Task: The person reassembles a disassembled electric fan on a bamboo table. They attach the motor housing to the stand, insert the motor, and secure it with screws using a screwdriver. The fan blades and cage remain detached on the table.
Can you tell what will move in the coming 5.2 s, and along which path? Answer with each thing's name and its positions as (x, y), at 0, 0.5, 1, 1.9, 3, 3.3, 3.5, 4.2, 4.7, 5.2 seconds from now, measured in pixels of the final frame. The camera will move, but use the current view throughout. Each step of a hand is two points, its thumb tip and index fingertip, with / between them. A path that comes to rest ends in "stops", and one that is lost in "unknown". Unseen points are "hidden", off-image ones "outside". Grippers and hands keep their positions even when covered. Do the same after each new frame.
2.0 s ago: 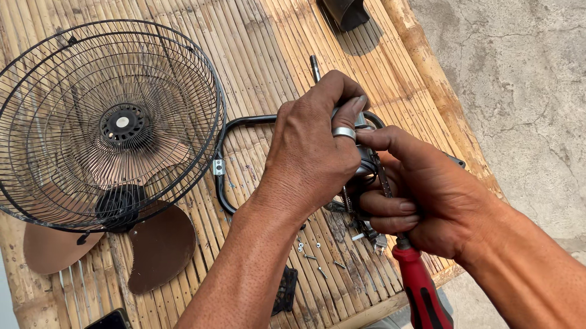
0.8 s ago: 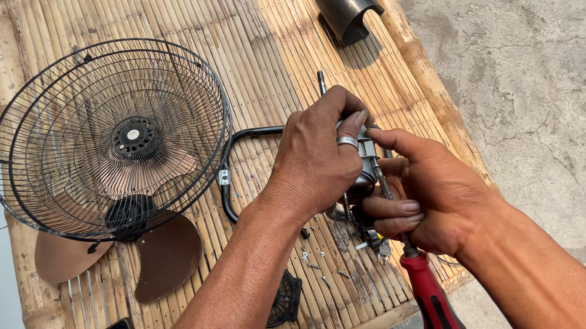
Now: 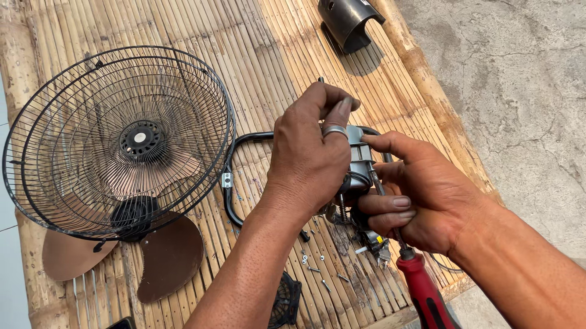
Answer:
red and black screwdriver: (410, 265) (402, 269) (394, 284) (350, 244) (350, 271) stops
silver fan motor: (355, 159) (349, 154) (351, 152) (375, 143) (358, 148) (354, 150) (356, 147) (352, 143) (352, 142) (358, 145)
long metal screw: hidden hidden hidden hidden hidden (405, 147) (421, 115) hidden hidden (415, 141)
left hand: (344, 100)/(351, 103) (319, 114)/(322, 116) (317, 113)/(322, 115) (351, 104)/(342, 100) (312, 111)/(313, 107) (298, 118)/(304, 113) (287, 130)/(296, 120) (286, 120)/(297, 112) (283, 115)/(296, 110) (307, 95)/(310, 92)
right hand: (363, 133)/(363, 160) (385, 143)/(373, 166) (405, 150)/(379, 170) (404, 226)/(398, 226) (384, 163)/(383, 172) (402, 160)/(404, 173) (423, 126)/(420, 127) (390, 155)/(385, 133) (389, 146)/(384, 134) (410, 154)/(402, 130)

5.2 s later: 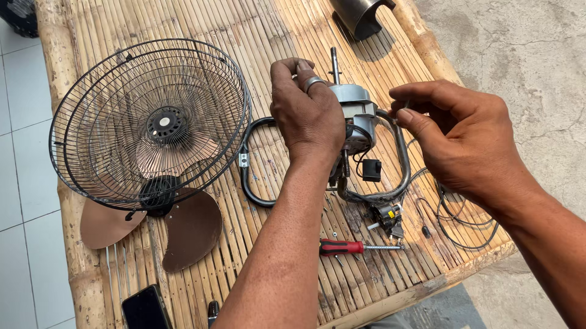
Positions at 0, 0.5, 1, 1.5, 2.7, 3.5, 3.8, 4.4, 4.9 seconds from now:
red and black screwdriver: (353, 247) (353, 247) (353, 247) (353, 247) (353, 247) (353, 247) (353, 247) (347, 243) (413, 234)
silver fan motor: (354, 116) (354, 117) (356, 116) (357, 114) (357, 114) (363, 115) (369, 109) (366, 109) (370, 114)
left hand: (305, 69)/(308, 68) (306, 69)/(308, 71) (310, 70)/(311, 70) (311, 67)/(312, 67) (312, 70)/(313, 71) (319, 77)/(314, 66) (330, 77)/(321, 64) (332, 66)/(319, 56) (336, 38)/(334, 35)
right hand: (401, 118)/(394, 97) (397, 137)/(390, 135) (378, 133)/(381, 128) (379, 131)/(375, 102) (375, 126)/(375, 124) (414, 133)/(404, 132) (395, 234)/(394, 245) (360, 239)/(350, 246) (422, 216)/(410, 197)

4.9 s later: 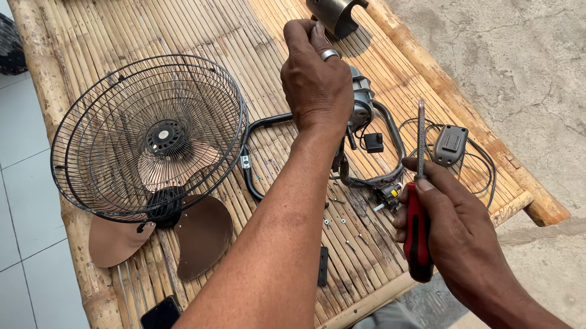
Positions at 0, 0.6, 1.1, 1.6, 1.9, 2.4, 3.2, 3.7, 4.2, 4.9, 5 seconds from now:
red and black screwdriver: (418, 194) (397, 177) (403, 170) (414, 176) (411, 168) (410, 171) (427, 163) (425, 161) (423, 160) (426, 161) (430, 163)
silver fan motor: (359, 96) (362, 101) (362, 107) (363, 111) (363, 103) (344, 109) stops
left hand: (319, 30)/(316, 29) (349, 33)/(347, 30) (349, 39)/(345, 34) (349, 34)/(344, 34) (345, 41)/(342, 41) (358, 80)/(359, 72) (364, 85)/(362, 77) (350, 88)/(356, 78) (356, 83)/(353, 73) stops
right hand: (423, 183)/(408, 170) (397, 181)/(394, 160) (400, 176)/(399, 158) (409, 157)/(397, 145) (415, 151)/(398, 145) (402, 158)/(390, 147) (386, 155)/(386, 160) (381, 152)/(378, 162) (382, 153)/(379, 162) (384, 159)/(382, 165) (386, 160)/(381, 164)

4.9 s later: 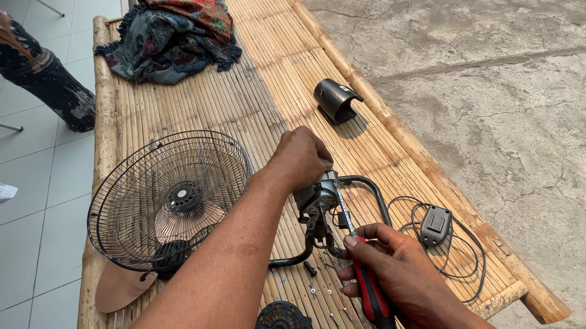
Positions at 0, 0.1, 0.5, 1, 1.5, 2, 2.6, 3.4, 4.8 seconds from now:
red and black screwdriver: (358, 249) (361, 250) (363, 251) (372, 239) (368, 244) stops
silver fan motor: (320, 190) (321, 189) (322, 186) (329, 188) (331, 186) (329, 187) (329, 187) (331, 188) (334, 189)
left hand: (331, 167)/(331, 160) (332, 167)/(331, 158) (329, 164)/(333, 158) (340, 179)/(337, 161) (344, 181)/(341, 161) (335, 181)/(334, 166) (334, 180)/(335, 164) (335, 182)/(335, 168) (337, 184)/(338, 172)
right hand: (350, 238)/(353, 242) (352, 238)/(353, 241) (355, 235)/(352, 237) (362, 232)/(361, 240) (367, 231)/(358, 251) (354, 252)/(364, 253) (364, 235)/(358, 249) (367, 235)/(356, 247) (372, 231)/(356, 248)

